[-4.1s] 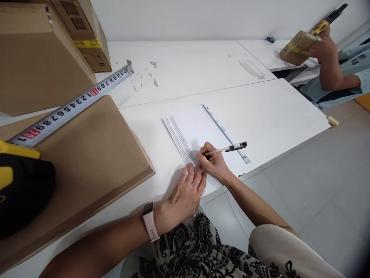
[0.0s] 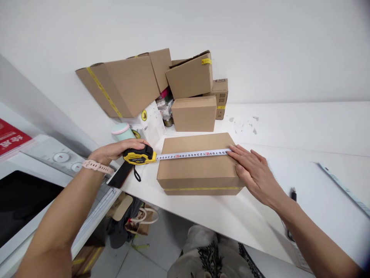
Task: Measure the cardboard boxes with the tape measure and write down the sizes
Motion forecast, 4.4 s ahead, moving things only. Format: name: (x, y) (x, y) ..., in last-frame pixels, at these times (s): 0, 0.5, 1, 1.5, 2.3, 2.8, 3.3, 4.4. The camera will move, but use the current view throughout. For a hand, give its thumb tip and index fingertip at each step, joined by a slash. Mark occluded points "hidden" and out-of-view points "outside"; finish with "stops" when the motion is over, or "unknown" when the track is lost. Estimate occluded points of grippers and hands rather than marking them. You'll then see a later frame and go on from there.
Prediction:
yellow and black tape measure: (139, 155) (141, 201) outside outside (153, 230) (141, 184) (214, 267) outside
cardboard box with yellow tape stripe: (199, 164) (199, 164) (199, 164) (199, 164) (199, 164) (213, 165) (218, 171) (218, 171)
left hand: (146, 144)/(152, 149) (142, 190)/(155, 175) outside/(302, 268) outside/(285, 261) (165, 253)/(150, 195) (137, 182)/(144, 161) outside/(233, 237) unknown
right hand: (238, 164)/(225, 153) (268, 144)/(260, 131) (226, 130)/(220, 127) (222, 135)/(217, 132) (256, 165)/(250, 160) (263, 173)/(266, 141) (263, 137)/(261, 124) (234, 134)/(233, 133)

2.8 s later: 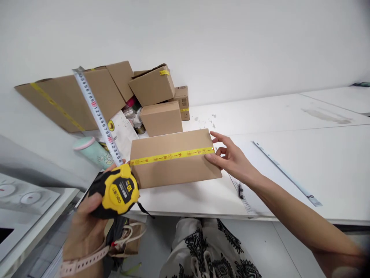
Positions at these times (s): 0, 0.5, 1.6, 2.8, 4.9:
yellow and black tape measure: (114, 192) (186, 234) (230, 237) (215, 196) (117, 202)
left hand: (106, 185)/(113, 167) (183, 242)/(192, 205) (233, 237)/(237, 228) (212, 169)/(208, 163) (109, 211)/(108, 172)
right hand: (207, 154)/(209, 132) (208, 130)/(207, 121) (192, 131)/(191, 131) (192, 131)/(191, 130) (215, 183)/(212, 166)

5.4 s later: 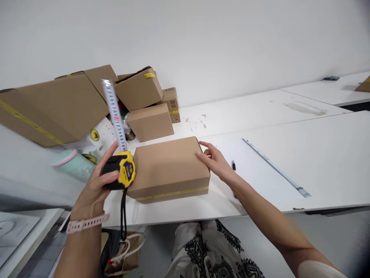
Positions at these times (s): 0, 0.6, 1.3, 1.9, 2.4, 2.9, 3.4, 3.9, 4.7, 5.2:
yellow and black tape measure: (120, 171) (150, 159) (149, 164) stops
pen with black cap: (234, 175) (234, 175) (273, 158) (259, 162) (255, 165) stops
left hand: (120, 168)/(115, 145) (156, 161)/(161, 140) (254, 243)/(252, 198) (235, 214)/(241, 193) stops
right hand: (196, 151)/(199, 142) (240, 154)/(242, 159) (259, 161)/(254, 157) (233, 166)/(237, 173) (232, 173)/(241, 177) stops

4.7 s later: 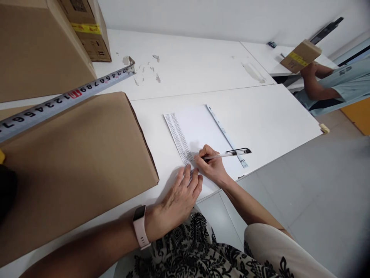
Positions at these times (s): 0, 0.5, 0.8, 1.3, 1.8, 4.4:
pen with black cap: (226, 154) (227, 154) (226, 155) (226, 154) (227, 154) (207, 167)
right hand: (194, 157)/(203, 161) (195, 156)/(204, 160) (194, 156)/(204, 161) (195, 156)/(204, 160) (195, 156)/(204, 160) (214, 155)/(207, 149)

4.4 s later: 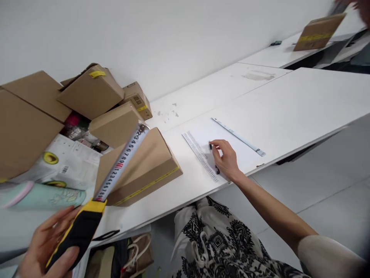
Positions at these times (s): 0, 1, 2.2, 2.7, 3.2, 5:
yellow and black tape measure: (80, 234) hidden (64, 200) (65, 226) (192, 229) (150, 257)
right hand: (216, 147)/(209, 144) (164, 160)/(158, 146) (158, 161)/(147, 153) (155, 146)/(146, 136) (147, 131)/(143, 129) (152, 114)/(147, 115)

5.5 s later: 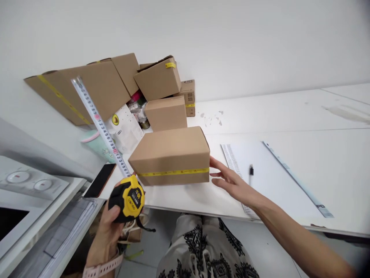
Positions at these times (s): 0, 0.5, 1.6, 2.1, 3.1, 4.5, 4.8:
yellow and black tape measure: (127, 200) (128, 164) (209, 204) (211, 209) (185, 157) (197, 179) (187, 184)
cardboard box with yellow tape stripe: (171, 156) (177, 141) stops
left hand: (120, 201)/(122, 183) (118, 157)/(133, 143) (205, 172)/(223, 200) (201, 179)/(226, 202) (184, 136)/(192, 142) (203, 191)/(200, 161) (192, 189)/(191, 169)
right hand: (211, 177)/(203, 154) (208, 139)/(208, 125) (193, 116)/(196, 117) (193, 118)/(196, 117) (193, 116)/(197, 117) (251, 115)/(251, 121) (245, 171)/(250, 171)

